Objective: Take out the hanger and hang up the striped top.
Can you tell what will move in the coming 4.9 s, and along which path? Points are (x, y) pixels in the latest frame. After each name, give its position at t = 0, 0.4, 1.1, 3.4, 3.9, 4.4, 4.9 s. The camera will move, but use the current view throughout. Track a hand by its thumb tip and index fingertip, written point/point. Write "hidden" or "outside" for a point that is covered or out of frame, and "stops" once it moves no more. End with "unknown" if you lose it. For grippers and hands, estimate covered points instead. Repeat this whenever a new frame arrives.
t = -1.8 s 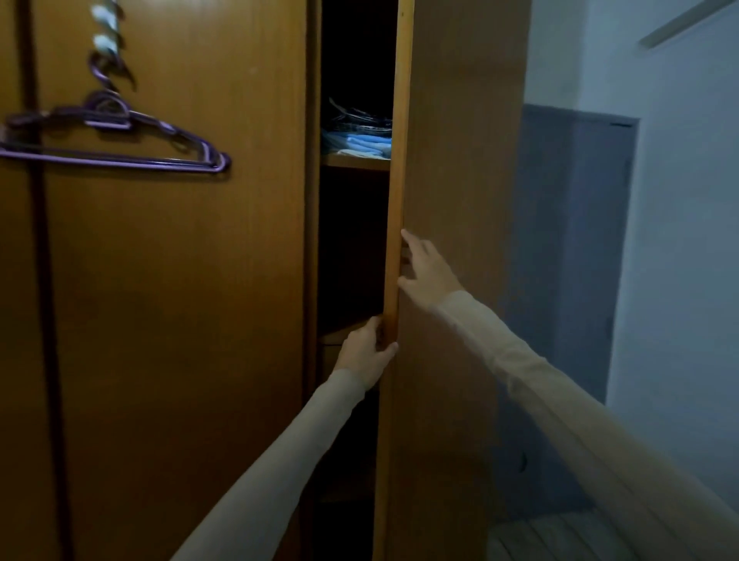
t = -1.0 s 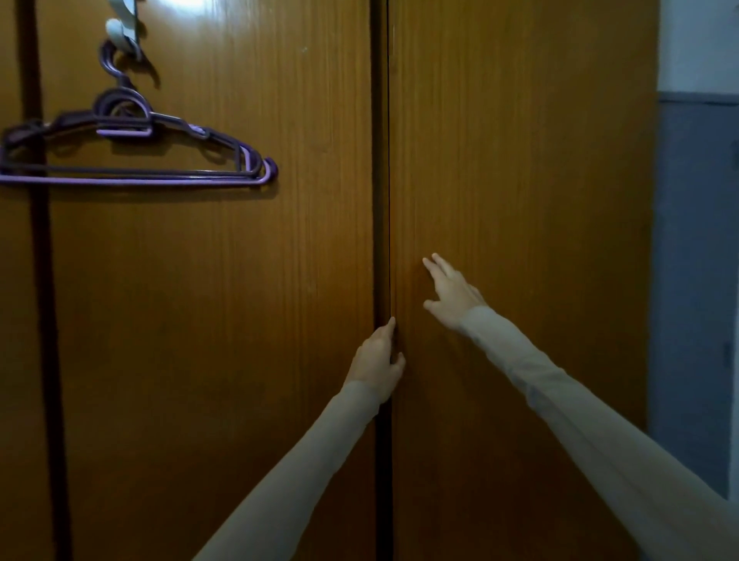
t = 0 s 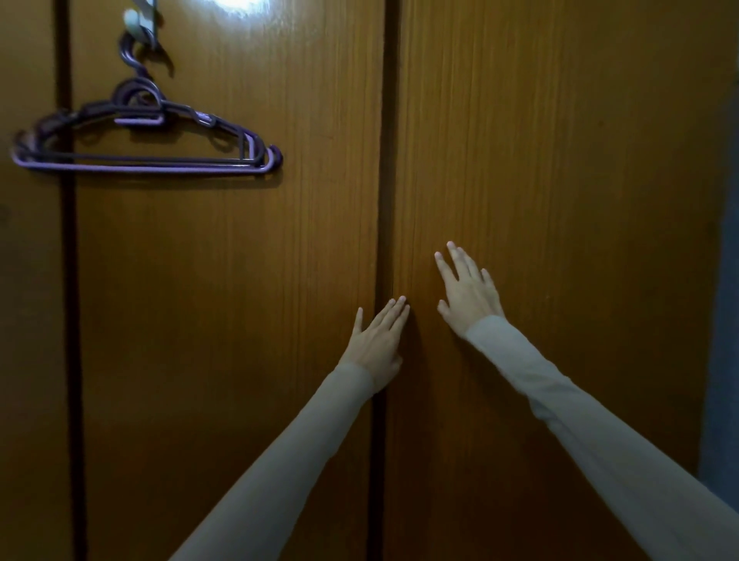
dark purple hanger: (141, 125) (141, 125) (141, 125) hidden (679, 293) hidden hidden
light and dark purple hanger bunch: (143, 135) (143, 135) (143, 135) hidden (684, 319) hidden hidden
left hand: (395, 345)/(408, 296) (313, 333)/(314, 284) (143, 189)/(118, 124) unknown
right hand: (437, 297)/(439, 245) (364, 287)/(361, 236) (180, 187)/(181, 108) unknown

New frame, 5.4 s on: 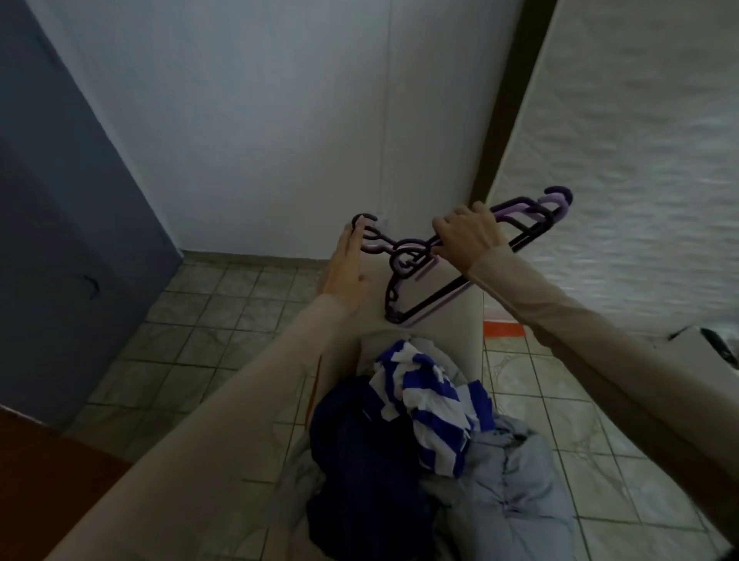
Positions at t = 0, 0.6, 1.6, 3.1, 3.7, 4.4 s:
dark purple hanger: (425, 264) (405, 267) (391, 338) (419, 294) (445, 273) (398, 219)
light and dark purple hanger bunch: (431, 272) (421, 255) (400, 324) (417, 335) stops
blue and white striped polo top: (427, 403) (427, 403) (427, 403) (432, 402) (417, 401) (310, 324)
left hand: (356, 275)/(358, 217) (341, 279)/(351, 245) (336, 351)/(343, 329) (412, 384)/(396, 380) (385, 356)/(372, 352) (277, 202)/(273, 201)
right hand: (429, 239)/(438, 220) (415, 277)/(423, 253) (404, 334)/(395, 325) (459, 290)/(450, 283) (479, 230)/(470, 225) (437, 205)/(460, 218)

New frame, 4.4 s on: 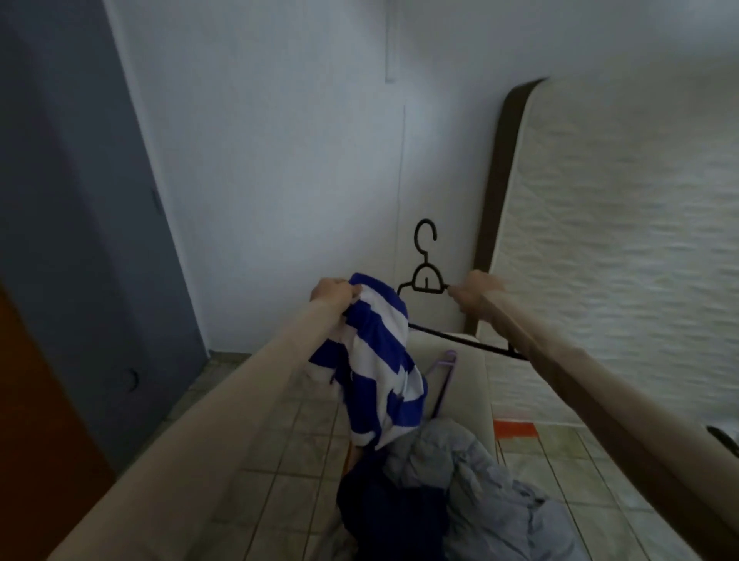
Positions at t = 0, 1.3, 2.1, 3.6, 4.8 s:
dark purple hanger: (427, 295) (385, 193) (409, 239) (416, 206) (430, 197)
blue and white striped polo top: (375, 359) (402, 330) (384, 341) (398, 379) (367, 373)
left hand: (360, 286)/(351, 288) (340, 244)/(344, 248) (372, 212)/(371, 222) (333, 281)/(315, 284) (289, 223)/(300, 247)
right hand: (449, 286)/(462, 295) (386, 219)/(382, 229) (411, 258)/(416, 267) (399, 229)/(403, 232) (411, 206)/(413, 227)

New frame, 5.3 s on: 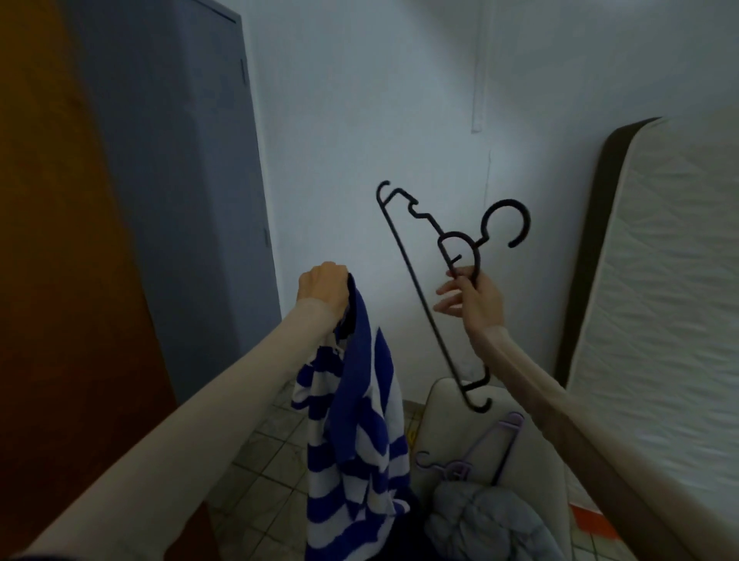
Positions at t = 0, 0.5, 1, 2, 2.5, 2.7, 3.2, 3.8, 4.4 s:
dark purple hanger: (448, 266) (408, 245) (394, 287) (415, 243) (399, 315) (410, 322) (406, 349) (399, 310) (395, 314)
blue and white striped polo top: (356, 434) (374, 427) (376, 390) (337, 411) (360, 387) (354, 388) (377, 424) (405, 418) (397, 425)
left hand: (329, 280)/(336, 293) (352, 281)/(347, 287) (358, 246)/(352, 252) (341, 276)/(332, 282) (311, 227)/(318, 233) (304, 227)/(309, 238) (350, 258)/(355, 278) (365, 323)/(365, 316) (358, 326)/(360, 324)
right hand: (460, 278)/(449, 275) (407, 268)/(417, 276) (390, 312)/(387, 303) (400, 257)/(397, 257) (387, 321)/(401, 325) (408, 339)/(419, 325) (398, 363)/(413, 343) (406, 322)/(408, 311) (454, 301)/(455, 289)

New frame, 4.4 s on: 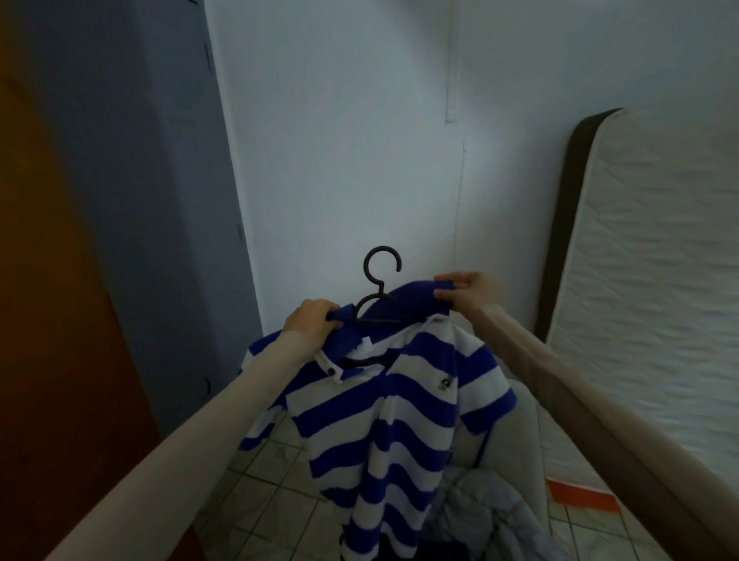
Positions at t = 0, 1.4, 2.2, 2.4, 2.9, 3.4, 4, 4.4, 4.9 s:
dark purple hanger: (375, 305) (427, 296) (464, 382) (473, 380) (489, 324) (482, 332) hidden hidden hidden
blue and white striped polo top: (381, 416) (415, 443) (448, 493) (457, 489) (459, 428) (469, 422) (469, 434) stops
left hand: (339, 319)/(341, 317) (376, 290)/(383, 295) (437, 390)/(430, 388) (442, 395)/(440, 389) (444, 340)/(443, 328) (444, 358)/(440, 341) (455, 378)/(455, 363) (462, 380)/(462, 382) (459, 380)/(460, 383)
right hand: (434, 291)/(434, 279) (444, 295)/(443, 297) (475, 385)/(481, 382) (482, 381)/(487, 382) (497, 320)/(504, 328) (493, 336)/(497, 333) (477, 384)/(488, 369) (472, 376)/(485, 385) (485, 379)/(490, 376)

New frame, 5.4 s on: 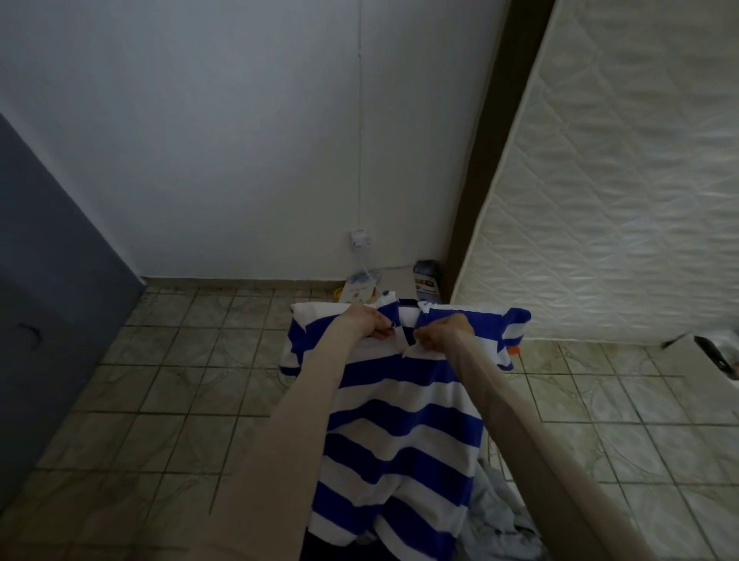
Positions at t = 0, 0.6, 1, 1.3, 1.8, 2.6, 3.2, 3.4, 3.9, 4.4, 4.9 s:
dark purple hanger: hidden hidden hidden hidden hidden hidden hidden hidden hidden (413, 286) (422, 273)
blue and white striped polo top: (398, 416) (395, 414) (395, 413) (396, 410) (397, 409) (403, 409) (405, 408) (405, 405) (408, 409) (413, 420) (418, 414)
left hand: (384, 331)/(383, 331) (388, 329)/(394, 329) (386, 332)/(391, 330) (389, 329)/(393, 329) (394, 332)/(393, 331) (390, 330)/(387, 332) (393, 297)/(390, 298) (392, 299)/(388, 302) (401, 312)/(400, 312) (405, 342)/(402, 344) (413, 331)/(416, 330)
right hand: (414, 335)/(421, 331) (402, 326)/(407, 326) (399, 330)/(404, 325) (397, 331)/(401, 328) (406, 326)/(404, 328) (401, 338)/(401, 333) (397, 302)/(411, 301) (416, 300)/(426, 297) (428, 303)/(433, 313) (443, 332)/(441, 340) (421, 334)/(425, 328)

